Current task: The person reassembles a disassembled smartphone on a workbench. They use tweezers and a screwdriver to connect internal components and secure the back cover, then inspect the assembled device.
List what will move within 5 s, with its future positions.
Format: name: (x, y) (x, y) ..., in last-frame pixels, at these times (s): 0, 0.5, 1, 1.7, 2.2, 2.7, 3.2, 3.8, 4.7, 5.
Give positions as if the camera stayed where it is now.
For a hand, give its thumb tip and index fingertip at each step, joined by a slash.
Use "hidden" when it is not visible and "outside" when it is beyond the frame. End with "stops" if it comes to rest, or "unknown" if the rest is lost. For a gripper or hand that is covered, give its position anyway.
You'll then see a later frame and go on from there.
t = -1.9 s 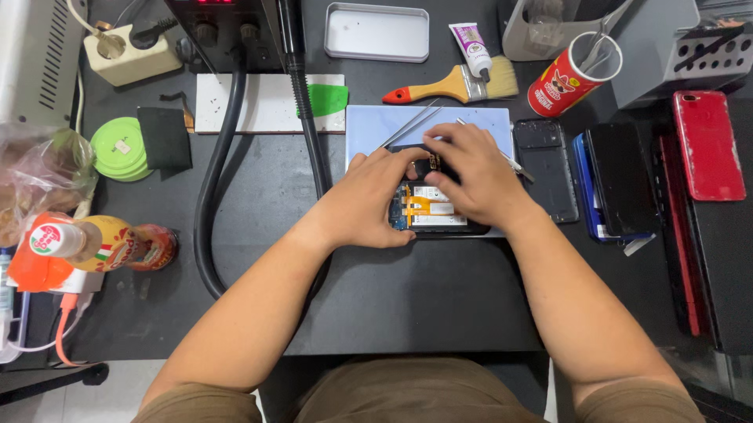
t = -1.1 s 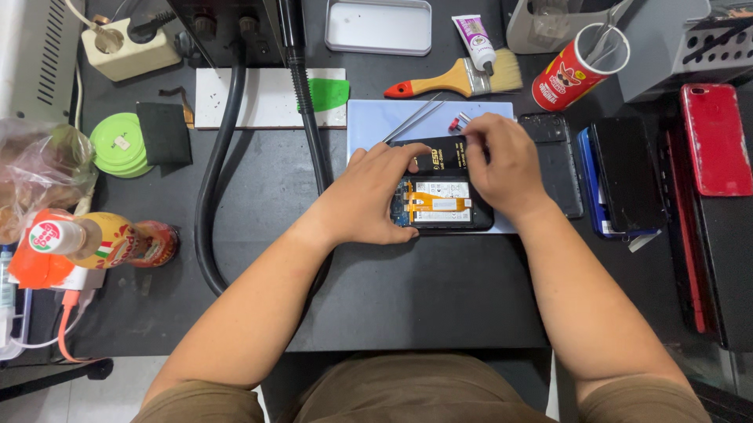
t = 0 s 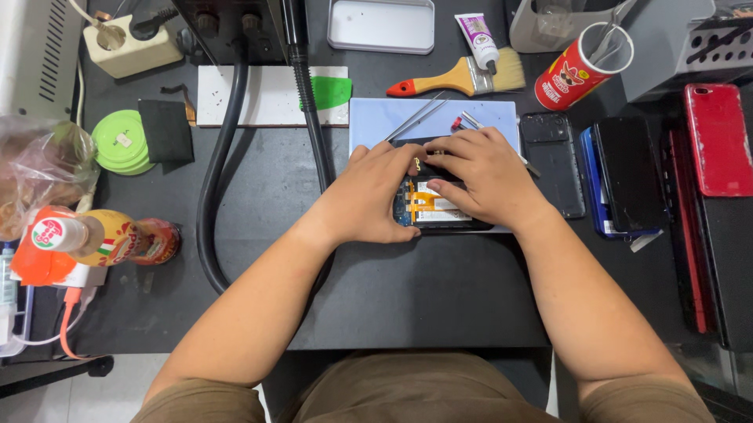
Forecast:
small black motherboard cover: (545, 127) (545, 127) (545, 127) (545, 127) (545, 127) (545, 127) (545, 127) (546, 128) (549, 124) (517, 123)
left hand: (414, 234)/(423, 159) (413, 233)/(421, 161) (415, 230)/(423, 159) (414, 229)/(426, 158) (416, 231)/(407, 198) (426, 229)/(406, 197) (418, 185)/(401, 179) (420, 189)/(399, 181) (418, 182)/(403, 174) (426, 182)/(421, 137)
right hand: (433, 188)/(427, 160) (432, 178)/(437, 138) (436, 186)/(433, 153) (445, 234)/(440, 174) (444, 233)/(439, 176) (446, 233)/(441, 177) (540, 148)/(546, 128) (539, 144)/(544, 126) (570, 111)/(565, 101) (534, 114)/(541, 98)

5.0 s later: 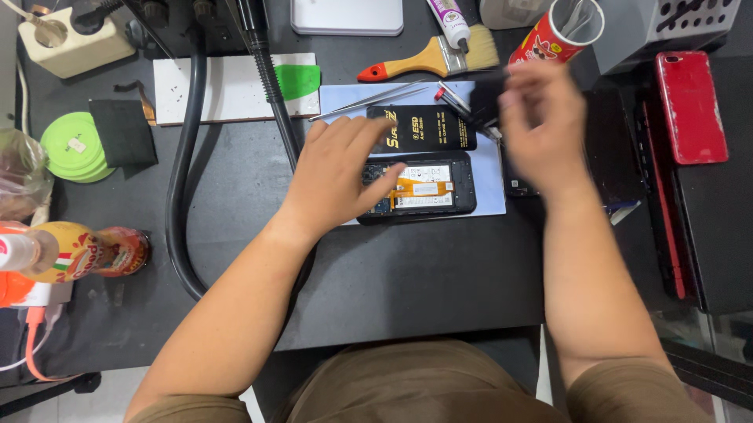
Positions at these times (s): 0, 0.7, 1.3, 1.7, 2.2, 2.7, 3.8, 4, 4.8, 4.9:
small black motherboard cover: (488, 102) (390, 158) (373, 191) stops
left hand: (400, 170)/(391, 122) (406, 191)/(392, 122) (367, 138)/(364, 119) (370, 194)/(367, 156) (366, 208)/(369, 168) (370, 204)/(367, 159) (367, 219)/(365, 181) stops
right hand: (507, 92)/(513, 75) (415, 165)/(414, 126) (389, 197)/(377, 165) (384, 201)/(382, 169) (382, 208)/(379, 167) (386, 215)/(378, 166) (386, 221)/(380, 165) (387, 220)/(380, 168) (386, 219)/(381, 184) (387, 219)/(380, 186)

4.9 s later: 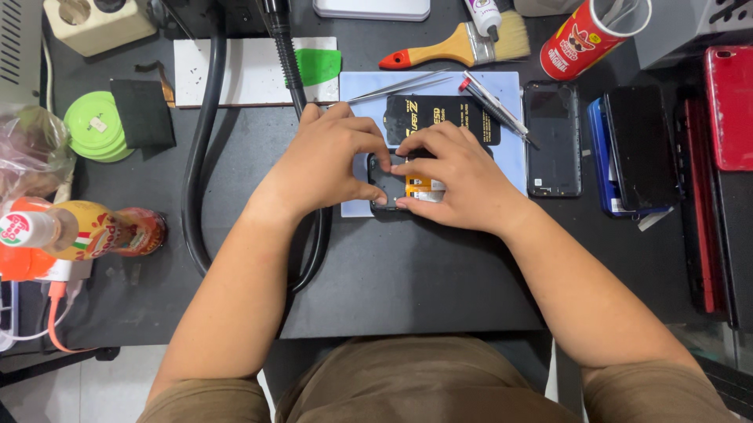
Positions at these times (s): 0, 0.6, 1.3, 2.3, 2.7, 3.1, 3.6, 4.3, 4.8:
black precision screwdriver with red cap: (497, 113) (497, 113) (497, 113) (497, 113) (497, 113) (497, 113) (497, 113) (494, 94) (455, 105)
left hand: (379, 209)/(379, 172) (379, 208)/(386, 179) (380, 209)/(388, 175) (381, 210)/(388, 176) (381, 205)/(390, 176) (386, 207)/(377, 175) (386, 205)/(379, 175) (406, 194)/(382, 170) (408, 164)/(394, 142)
right hand: (403, 209)/(397, 174) (404, 208)/(410, 181) (412, 213)/(405, 173) (422, 227)/(407, 197) (418, 216)/(407, 181) (405, 211)/(401, 172) (466, 124)/(477, 111) (501, 107)/(511, 97) (450, 123)/(490, 88)

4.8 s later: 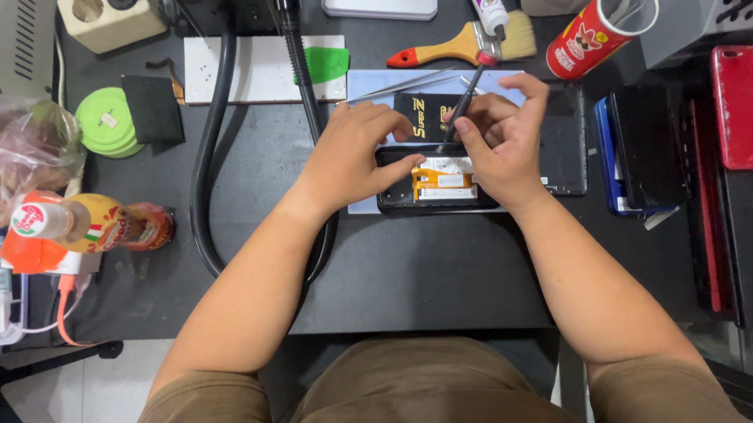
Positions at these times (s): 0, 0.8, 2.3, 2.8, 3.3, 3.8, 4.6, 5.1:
black precision screwdriver with red cap: (464, 103) (472, 108) (470, 116) (466, 123) (448, 141) (438, 146) stops
left hand: (417, 163)/(403, 140) (420, 152)/(415, 150) (414, 160)/(415, 155) (419, 170)/(412, 161) (399, 196)/(399, 158) stops
right hand: (458, 123)/(499, 88) (459, 129)/(510, 66) (456, 137)/(509, 81) (451, 142)/(504, 95) (437, 160)/(478, 117) (429, 168)/(458, 126) (427, 166)/(452, 129) (424, 160)/(454, 124)

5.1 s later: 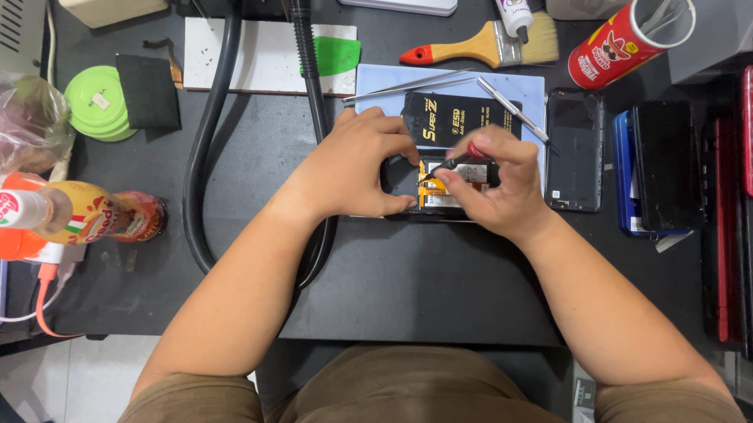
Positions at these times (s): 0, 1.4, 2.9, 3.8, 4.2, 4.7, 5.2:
black precision screwdriver with red cap: (454, 161) (436, 172) (437, 189) (483, 122) (482, 129) stops
left hand: (408, 207)/(411, 166) (408, 211)/(409, 171) (410, 225)/(414, 172) (427, 174)/(418, 156) (427, 166)/(422, 161) (422, 166)/(421, 155) (420, 156)/(413, 156)
right hand: (438, 168)/(476, 135) (436, 187)/(454, 164) (428, 196)/(446, 179) (462, 142)/(524, 86) (460, 149)/(523, 92) (462, 147)/(527, 94) (464, 147)/(530, 94)

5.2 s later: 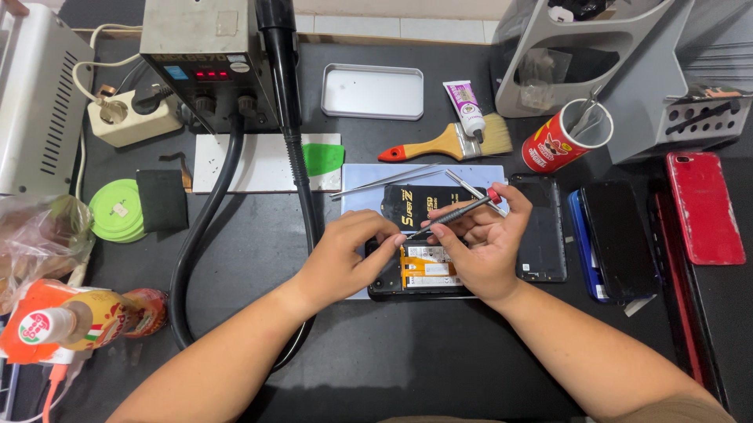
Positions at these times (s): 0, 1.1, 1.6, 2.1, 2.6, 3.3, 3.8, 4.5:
black precision screwdriver with red cap: (453, 215) (426, 213) (426, 220) (426, 228) stops
silver metal tweezers: (386, 181) (386, 181) (386, 181) (386, 181) (389, 180) (381, 234) (382, 238) (381, 242)
left hand: (399, 240)/(393, 240) (394, 228)/(396, 225) (404, 235)/(412, 235) (398, 237)/(396, 210) (355, 209)/(363, 189) (349, 241)/(348, 233) (350, 242)/(349, 232) (351, 245)/(347, 240)
right hand: (438, 229)/(486, 186) (432, 224)/(418, 208) (418, 239)/(421, 229) (427, 232)/(435, 228) (439, 226)/(445, 224) (444, 231)/(443, 229) (446, 238)/(445, 234) (443, 246)/(439, 237)

